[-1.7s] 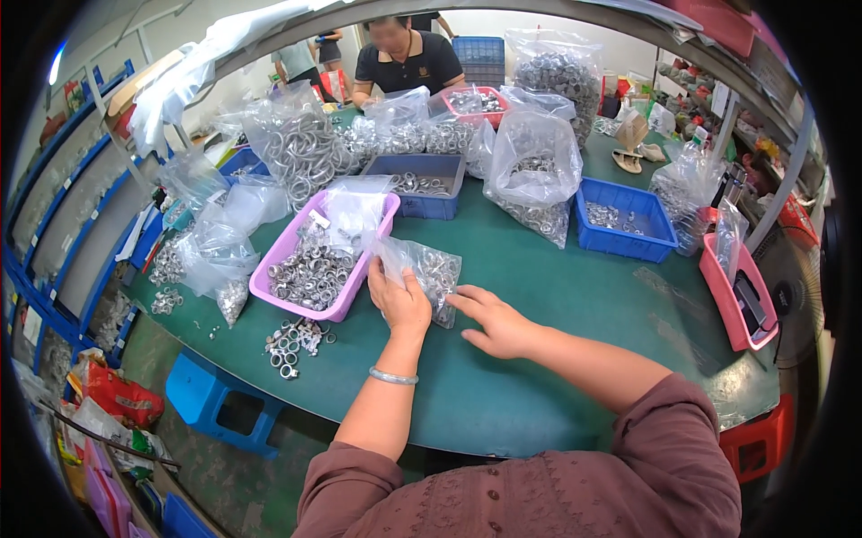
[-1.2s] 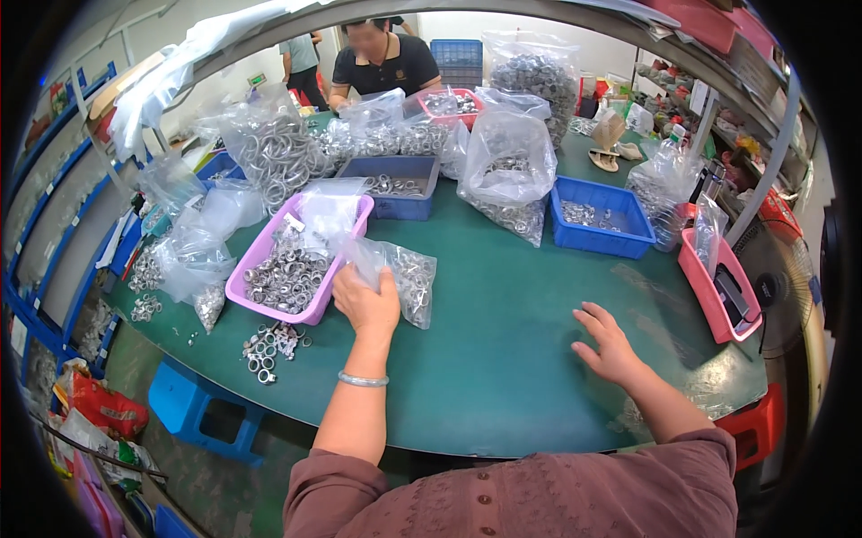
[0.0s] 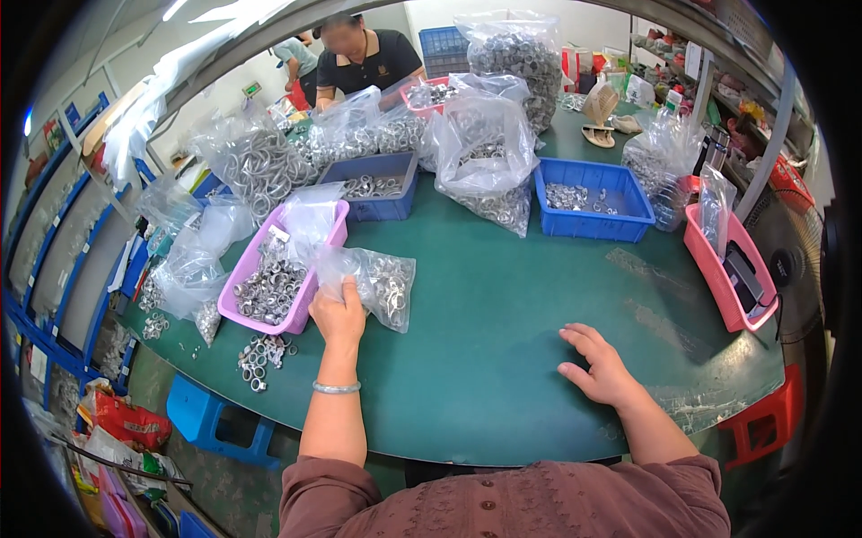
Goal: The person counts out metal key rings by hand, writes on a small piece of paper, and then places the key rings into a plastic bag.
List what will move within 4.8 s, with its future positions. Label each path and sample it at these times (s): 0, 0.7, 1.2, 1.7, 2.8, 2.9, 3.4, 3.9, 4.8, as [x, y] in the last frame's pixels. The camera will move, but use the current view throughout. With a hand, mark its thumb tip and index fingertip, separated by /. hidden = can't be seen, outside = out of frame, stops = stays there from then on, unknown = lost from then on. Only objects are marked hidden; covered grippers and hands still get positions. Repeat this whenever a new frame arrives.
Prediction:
small clear plastic bag of metal key rings: [374, 282] [372, 283] [371, 290] [371, 290] [377, 296] [377, 303] [368, 323] [366, 317] [370, 325]
left hand: [350, 276]/[345, 282] [343, 274]/[343, 274] [340, 276]/[340, 271] [340, 276]/[333, 270] [326, 259]/[325, 249] [322, 264]/[327, 256] [322, 293]/[324, 285] [335, 295]/[331, 289] [334, 307]/[338, 304]
right hand: [562, 369]/[563, 334] [561, 370]/[563, 334] [562, 369]/[563, 333] [561, 369]/[563, 333] [571, 386]/[568, 346] [585, 405]/[581, 365] [619, 424]/[627, 392] [622, 420]/[633, 389] [582, 408]/[579, 386]

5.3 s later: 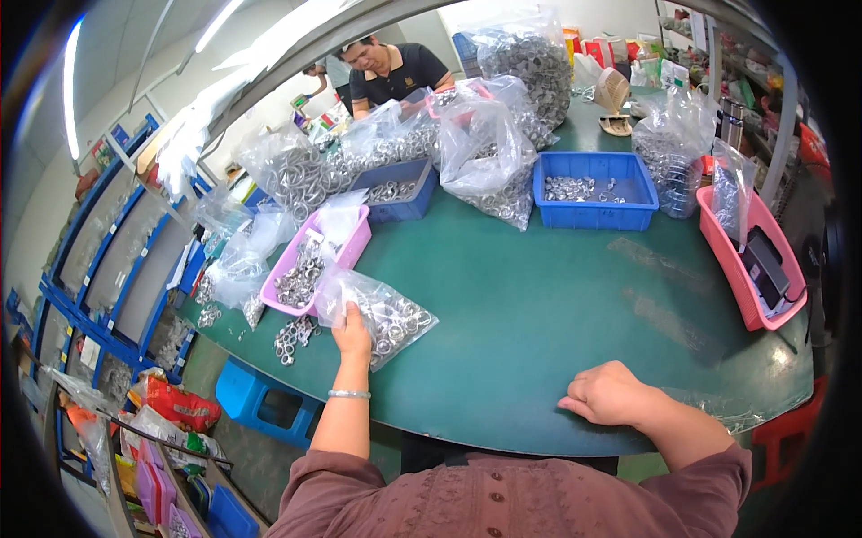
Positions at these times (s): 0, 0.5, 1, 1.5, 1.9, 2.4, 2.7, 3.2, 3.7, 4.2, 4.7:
right hand: [564, 405]/[582, 402] [575, 395]/[577, 390] [574, 395]/[574, 389] stops

